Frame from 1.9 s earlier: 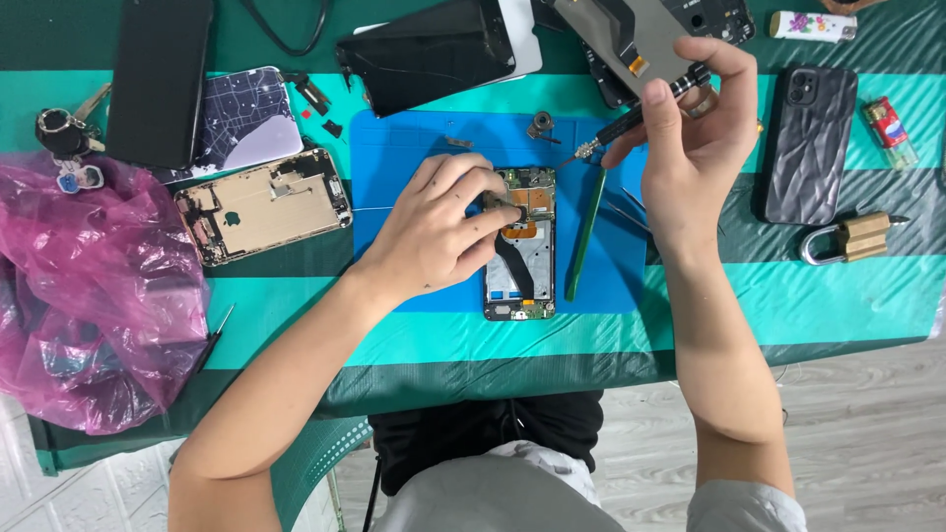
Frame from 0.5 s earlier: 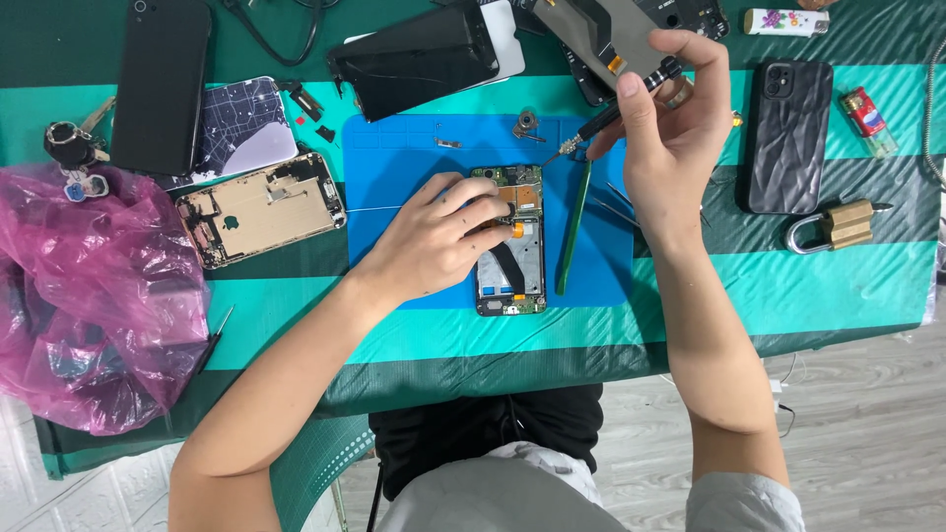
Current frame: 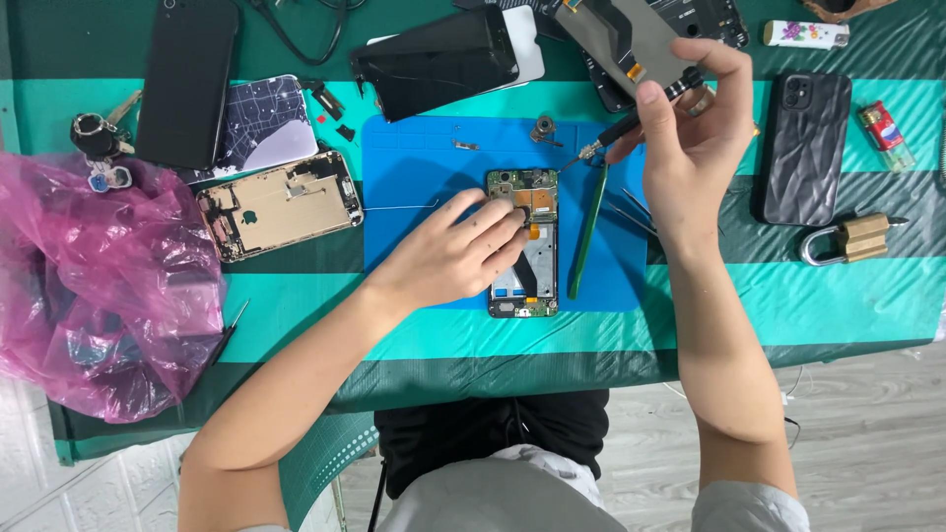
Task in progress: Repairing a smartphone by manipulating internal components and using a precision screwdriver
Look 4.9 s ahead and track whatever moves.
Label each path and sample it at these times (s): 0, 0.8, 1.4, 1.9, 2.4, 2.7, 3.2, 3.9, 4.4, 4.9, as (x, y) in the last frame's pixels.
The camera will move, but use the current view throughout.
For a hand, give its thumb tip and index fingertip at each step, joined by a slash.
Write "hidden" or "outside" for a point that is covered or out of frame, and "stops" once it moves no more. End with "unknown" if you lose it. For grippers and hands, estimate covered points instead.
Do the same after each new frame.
black precision screwdriver: (630, 121) (618, 116) (633, 106) (641, 110) (619, 143) (590, 180) (583, 173) (618, 153) stops
left hand: (511, 242)/(523, 232) (445, 174)/(472, 183) (458, 148)/(483, 159) (490, 134)/(518, 149) (485, 133)/(522, 159) (488, 134)/(522, 159) (489, 132)/(519, 160) (489, 134)/(521, 158) (523, 163)/(546, 162) (545, 182)/(545, 175)
right hand: (651, 80)/(674, 56) (647, 79)/(651, 53) (667, 71)/(665, 43) (667, 68)/(664, 45) (636, 100)/(632, 81) (598, 160)/(591, 163) (596, 153)/(583, 157) (647, 122)/(643, 114) (656, 109)/(654, 100) (650, 115)/(652, 106)

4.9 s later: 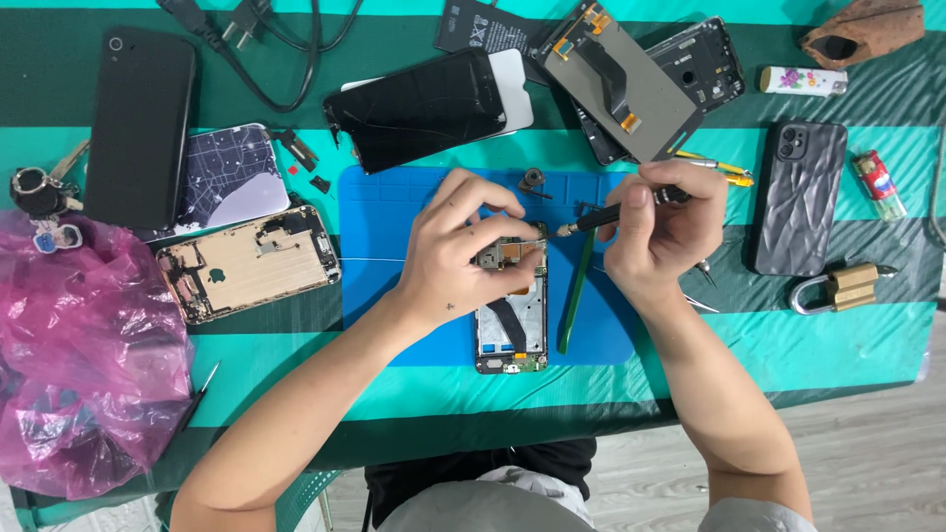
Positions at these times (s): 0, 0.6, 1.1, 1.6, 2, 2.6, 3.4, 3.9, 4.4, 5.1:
black precision screwdriver: (609, 214) (603, 217) (613, 211) (632, 190) (623, 195) (597, 202) (576, 219) (583, 212) (610, 174) (607, 168)
left hand: (534, 245)/(534, 241) (530, 235)/(527, 245) (526, 230)/(531, 237) (474, 195)/(480, 202) (473, 192)/(478, 202) (476, 190)/(482, 201) (461, 171)/(469, 172) (441, 162)/(452, 168) (469, 177)/(473, 171) (471, 195)/(485, 195)
right hand: (644, 185)/(646, 172) (634, 188)/(637, 178) (649, 183)/(651, 166) (672, 161)/(674, 149) (663, 165)/(666, 153) (621, 171)/(630, 157) (593, 188)/(585, 188) (565, 214)/(563, 171) (589, 167)/(623, 114) (587, 159)/(611, 114)

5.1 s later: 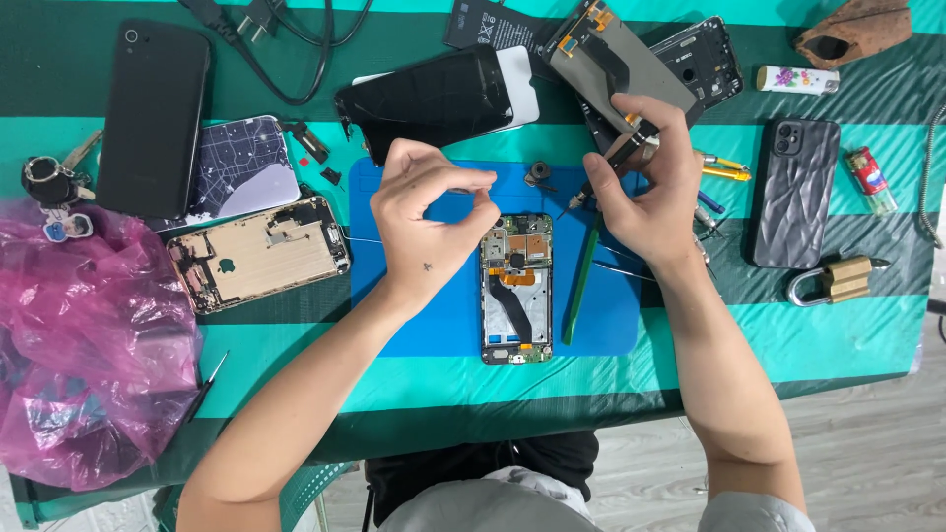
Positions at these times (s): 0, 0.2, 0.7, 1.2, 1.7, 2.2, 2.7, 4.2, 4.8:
black precision screwdriver: (612, 160) (612, 162) (611, 163) (609, 167) (611, 176) stops
left hand: (480, 185)/(495, 185) (482, 187)/(497, 184) (484, 183)/(495, 179) (488, 185)/(497, 182) (481, 190)/(497, 182) (479, 189)/(494, 181) (488, 182)/(492, 179) (511, 262)/(519, 266) (520, 278)/(537, 257)
right hand: (592, 152)/(616, 108) (593, 153)/(616, 110) (592, 152)/(614, 111) (594, 150)/(617, 112) (603, 158)/(618, 114) (602, 159)/(615, 119) stops

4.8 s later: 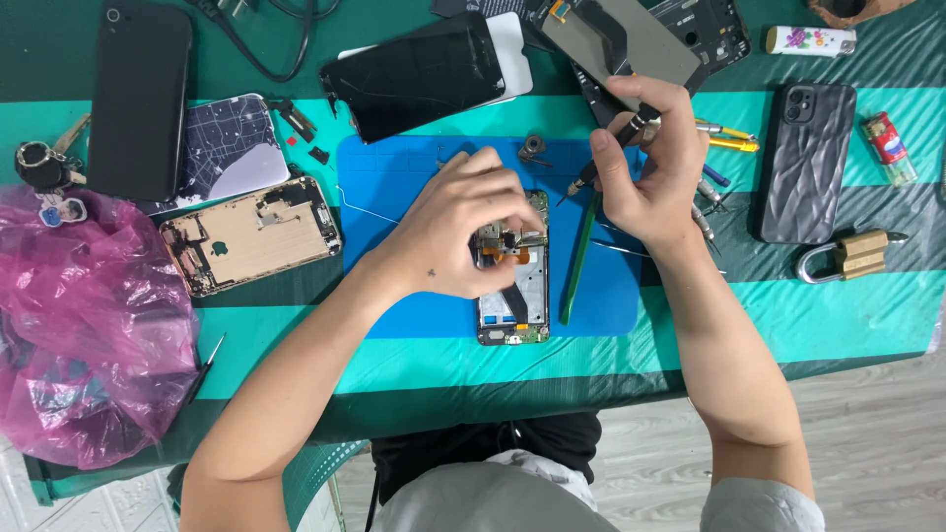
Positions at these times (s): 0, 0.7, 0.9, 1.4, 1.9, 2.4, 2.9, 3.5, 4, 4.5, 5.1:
black precision screwdriver: (606, 152) (611, 152) (608, 154) (610, 152) (612, 157) (630, 139) (626, 139) (625, 142) (628, 140) (622, 144) (638, 143)
left hand: (514, 256)/(531, 234) (464, 176)/(494, 192) (424, 156)/(461, 177) (421, 149)/(458, 167) (409, 138)/(445, 152) (403, 130)/(436, 146) (364, 137)/(406, 124) (385, 136)/(397, 110) (381, 143)/(401, 117) (389, 140)/(415, 117) (504, 227)/(516, 207)
right hand: (598, 127)/(613, 91) (601, 125)/(619, 91) (602, 126)/(621, 88) (605, 125)/(626, 88) (606, 120)/(628, 91) (620, 98)/(654, 76) (620, 97)/(648, 80) (619, 97)/(647, 82) (622, 97)/(650, 80) (614, 98)/(641, 82) (642, 95)/(658, 89)

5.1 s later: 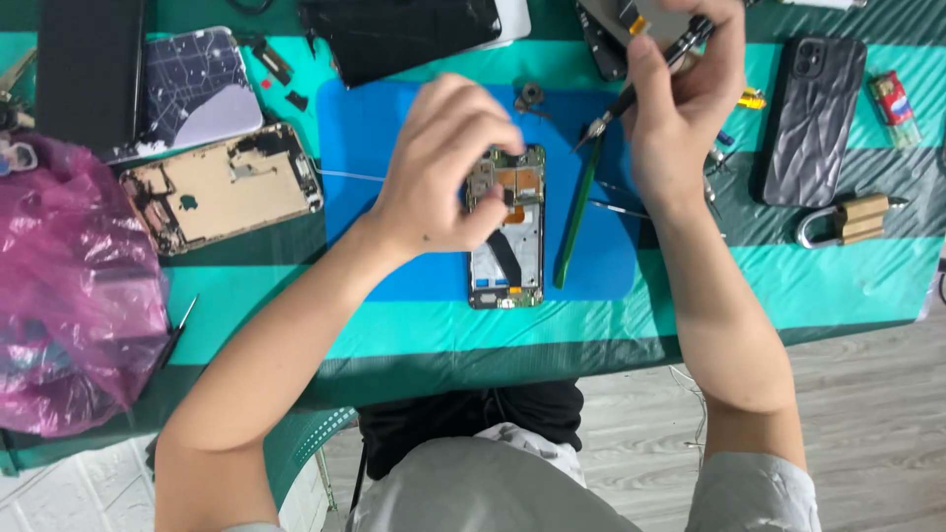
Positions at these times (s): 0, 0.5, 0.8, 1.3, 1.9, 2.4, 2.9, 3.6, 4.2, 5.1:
black precision screwdriver: (641, 86) (674, 82) (670, 84) (670, 87) (674, 94) (675, 96) (678, 92) (554, 102) (551, 107) (592, 90)
left hand: (495, 179)/(508, 156) (528, 220)/(545, 182) (522, 216)/(529, 198) (522, 215)/(517, 203) (521, 217)/(534, 196) (526, 218)/(538, 199) (518, 200)/(547, 167) (360, 71)/(386, 78) (379, 80)/(398, 82) (510, 149)/(511, 119)
right hand: (647, 31)/(666, 22) (698, 27)/outside (692, 26)/outside (700, 27)/outside (711, 29)/(742, 4) (712, 29)/(734, 9) (702, 35)/(720, 28) (537, 101)/(570, 89) (533, 106)/(560, 96) (594, 70)/(627, 34)

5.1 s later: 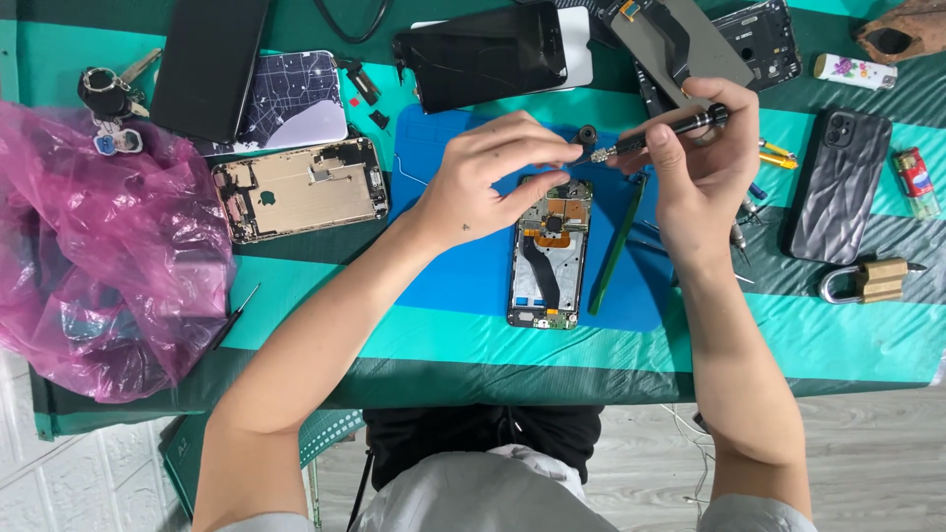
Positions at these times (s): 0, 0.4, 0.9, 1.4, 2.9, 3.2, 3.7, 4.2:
black precision screwdriver: (650, 137) (649, 139) (651, 138) (645, 142) (640, 156) (638, 158) (638, 157) (624, 171)
left hand: (569, 181)/(577, 154) (570, 183)/(577, 147) (566, 170)/(572, 154) (573, 185)/(569, 160) (554, 165)/(569, 162) stops
right hand: (654, 121)/(687, 93) (654, 123)/(688, 94) (654, 123)/(691, 96) (646, 126)/(684, 100) (634, 148)/(677, 112) (629, 146)/(668, 117) (628, 145)/(668, 115) (614, 172)/(647, 133)

